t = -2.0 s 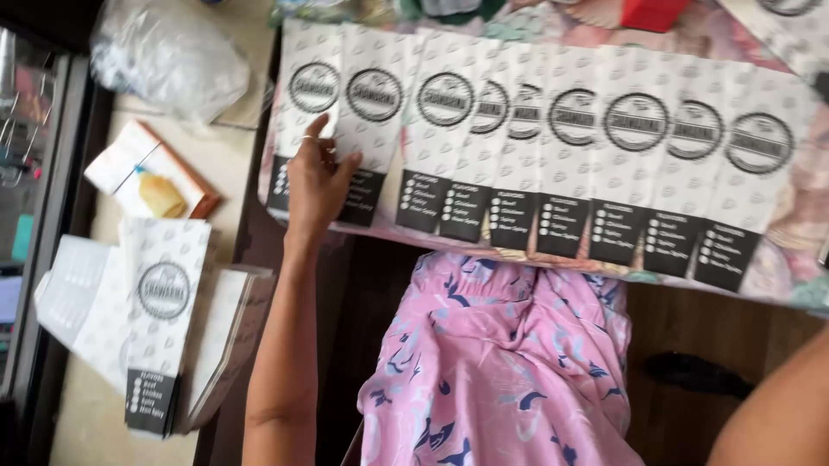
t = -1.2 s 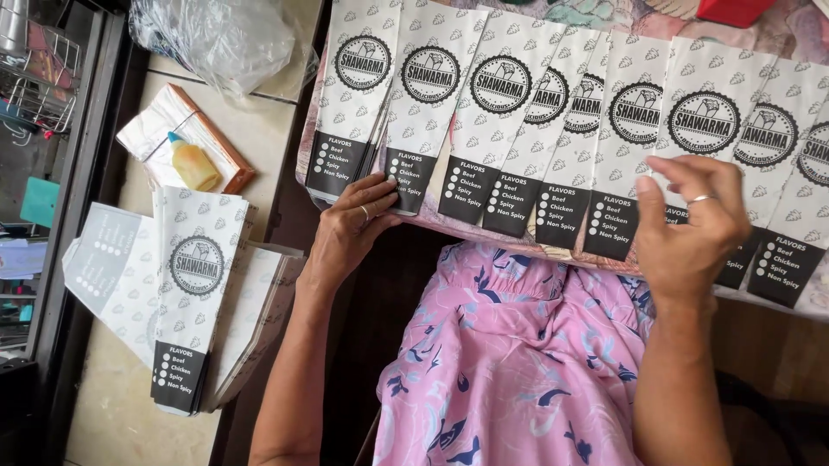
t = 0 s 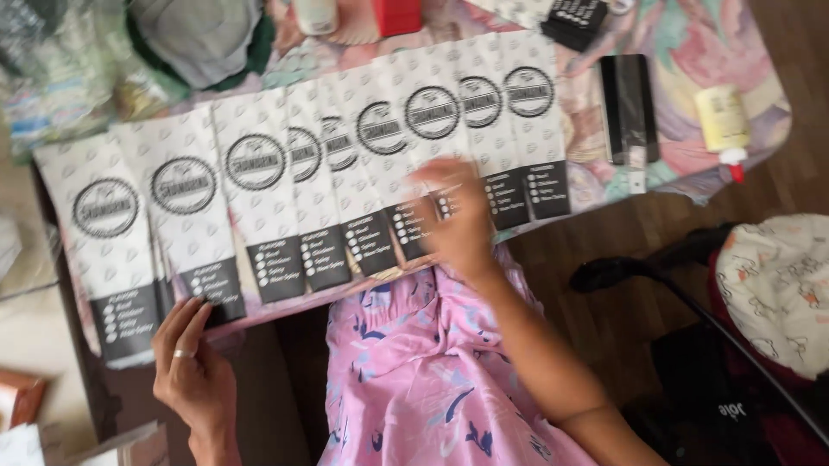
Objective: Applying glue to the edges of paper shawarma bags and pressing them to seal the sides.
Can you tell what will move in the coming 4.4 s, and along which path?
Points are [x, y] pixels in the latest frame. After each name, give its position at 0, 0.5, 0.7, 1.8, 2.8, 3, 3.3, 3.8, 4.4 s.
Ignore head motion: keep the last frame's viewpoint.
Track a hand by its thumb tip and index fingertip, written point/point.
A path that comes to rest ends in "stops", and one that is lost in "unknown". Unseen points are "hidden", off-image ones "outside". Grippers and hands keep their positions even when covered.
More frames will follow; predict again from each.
white glue bottle with red tip: [723, 126] [723, 126] [723, 126] [725, 127] [646, 209] [611, 212] [648, 207] [662, 211] [623, 220]
clear plastic ruler: [632, 124] [642, 101] [675, 109] stops
left hand: [194, 336]/[207, 311] [295, 266]/[308, 260] [356, 258]/[370, 246] [549, 219]/[550, 187] [536, 236]/[543, 199] [534, 235]/[542, 198] [536, 235]/[542, 197] [547, 221]/[543, 196] [527, 203]/[544, 197]
right hand: [418, 202]/[420, 184] [640, 168]/[663, 150] [671, 162]/[686, 146] [718, 126]/[744, 119] [637, 213]/[663, 203] [601, 216]/[629, 205] [639, 211]/[668, 203] [657, 220]/[686, 211] [616, 221]/[647, 216]

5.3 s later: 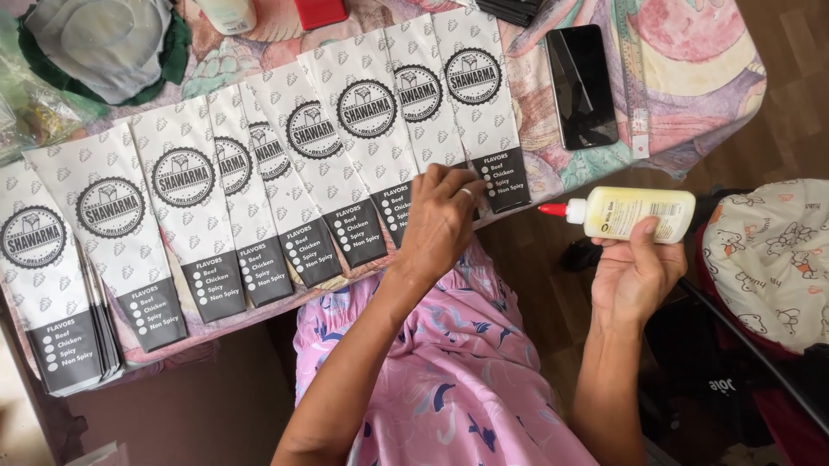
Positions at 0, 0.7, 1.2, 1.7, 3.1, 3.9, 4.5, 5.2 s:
white glue bottle with red tip: [633, 215] [512, 222] [544, 219] [555, 215] [481, 230] [478, 231] [410, 247] [431, 244]
left hand: [475, 201]/[483, 189] [454, 244]/[454, 214] [455, 223]/[453, 214] [433, 216]/[454, 215] [406, 242]/[400, 233] [352, 254]/[353, 247] [363, 274]/[354, 250] [360, 269]/[352, 253]
right hand: [648, 221]/[650, 207] [510, 229]/[530, 214] [547, 222]/[565, 213] [565, 219]/[580, 208] [481, 235]/[499, 221] [484, 237]/[501, 223] [408, 255]/[428, 234] [429, 251]/[447, 233]

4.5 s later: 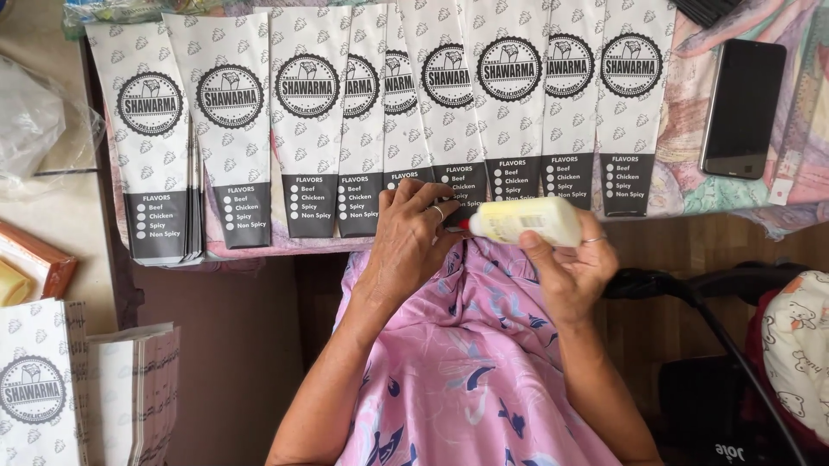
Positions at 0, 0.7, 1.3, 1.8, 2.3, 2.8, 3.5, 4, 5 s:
white glue bottle with red tip: [526, 223] [546, 226] [564, 223] [574, 222] [555, 221] [523, 214] [579, 210] [483, 211] [467, 216]
left hand: [461, 235]/[461, 208] [458, 228]/[457, 210] [433, 217]/[457, 210] [461, 232]/[456, 209] [457, 220]/[456, 207] [433, 214]/[457, 208] [403, 206]/[413, 197] [405, 238]/[402, 208] [395, 215]/[401, 208]
right hand: [523, 230]/[548, 215] [544, 232]/[566, 221] [570, 232]/[590, 218] [593, 229]/[602, 210] [563, 228]/[581, 212] [535, 223]/[551, 210] [602, 214]/[599, 202] [482, 217]/[502, 205] [471, 221]/[488, 209]

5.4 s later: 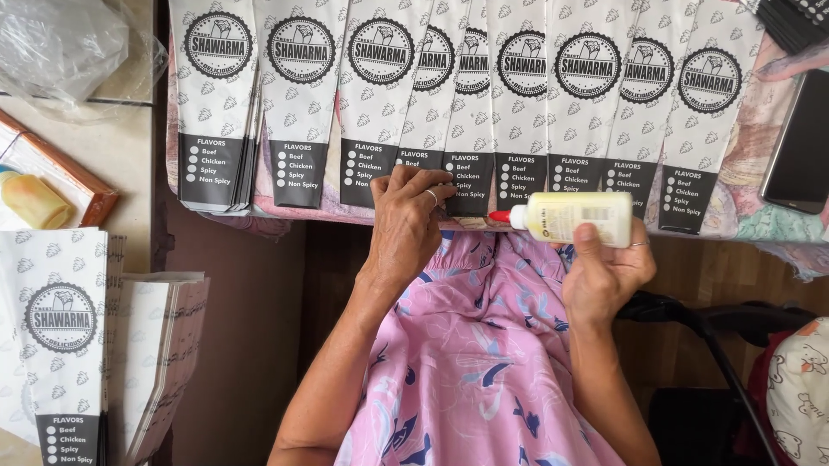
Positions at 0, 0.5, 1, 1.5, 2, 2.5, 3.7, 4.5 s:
white glue bottle with red tip: [574, 217] [502, 205] [471, 200] [482, 206] [516, 207] [426, 197] [423, 199] [348, 196]
left hand: [437, 196]/[457, 191] [409, 216]/[412, 197] [410, 223]/[412, 195] [406, 207]/[412, 196] [383, 198]/[406, 194] [361, 218]/[363, 194] [342, 201]/[360, 196] [297, 215]/[291, 190]
right hand: [586, 225]/[603, 214] [508, 213]/[529, 200] [476, 206]/[497, 189] [489, 212]/[511, 198] [523, 213]/[546, 199] [429, 205]/[451, 186] [432, 206]/[451, 187] [366, 198]/[386, 175]

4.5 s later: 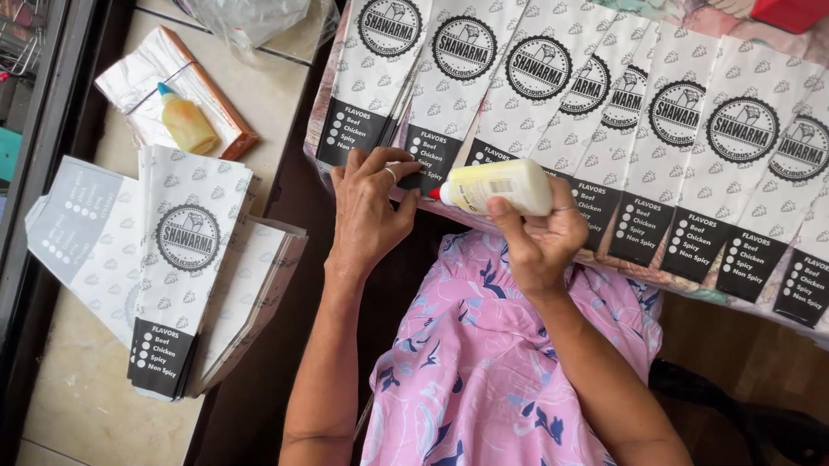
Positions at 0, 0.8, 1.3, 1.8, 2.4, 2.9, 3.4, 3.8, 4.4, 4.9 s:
white glue bottle with red tip: [497, 189] [507, 180] [458, 176] [557, 184] outside outside outside stops
left hand: [416, 194]/[420, 170] [409, 190]/[416, 167] [393, 176]/[419, 168] [398, 172]/[428, 168] [532, 210]/[567, 200] [704, 297]/[713, 300] outside [823, 333]/outside [758, 373]/[787, 364] [561, 288]/[571, 269]
right hand: [498, 197]/[523, 180] [503, 187]/[525, 170] [453, 185]/[476, 167] [582, 189]/[584, 179] outside outside outside outside outside [686, 268]/[718, 249]

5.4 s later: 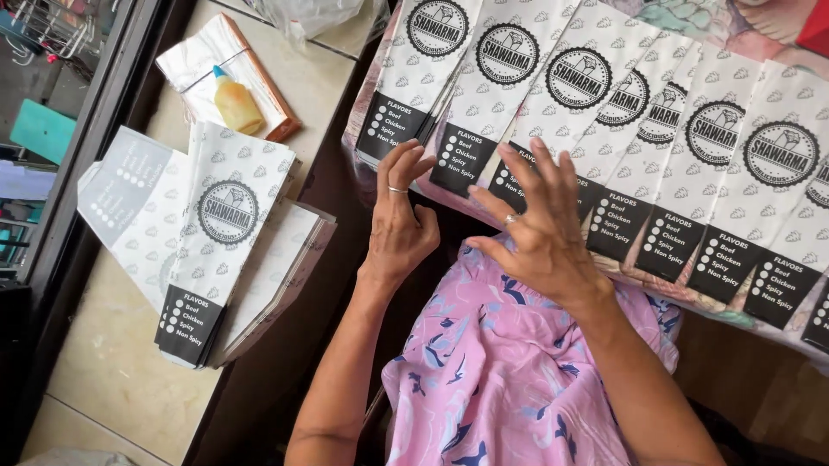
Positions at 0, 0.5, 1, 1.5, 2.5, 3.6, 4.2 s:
left hand: [416, 211]/[420, 148] [434, 196]/[447, 137] [443, 191]/[460, 136] [666, 260]/[701, 249] outside outside outside
right hand: [469, 240]/[472, 191] [475, 221]/[475, 181] [507, 236]/[515, 208] [790, 383]/[802, 399] outside outside outside

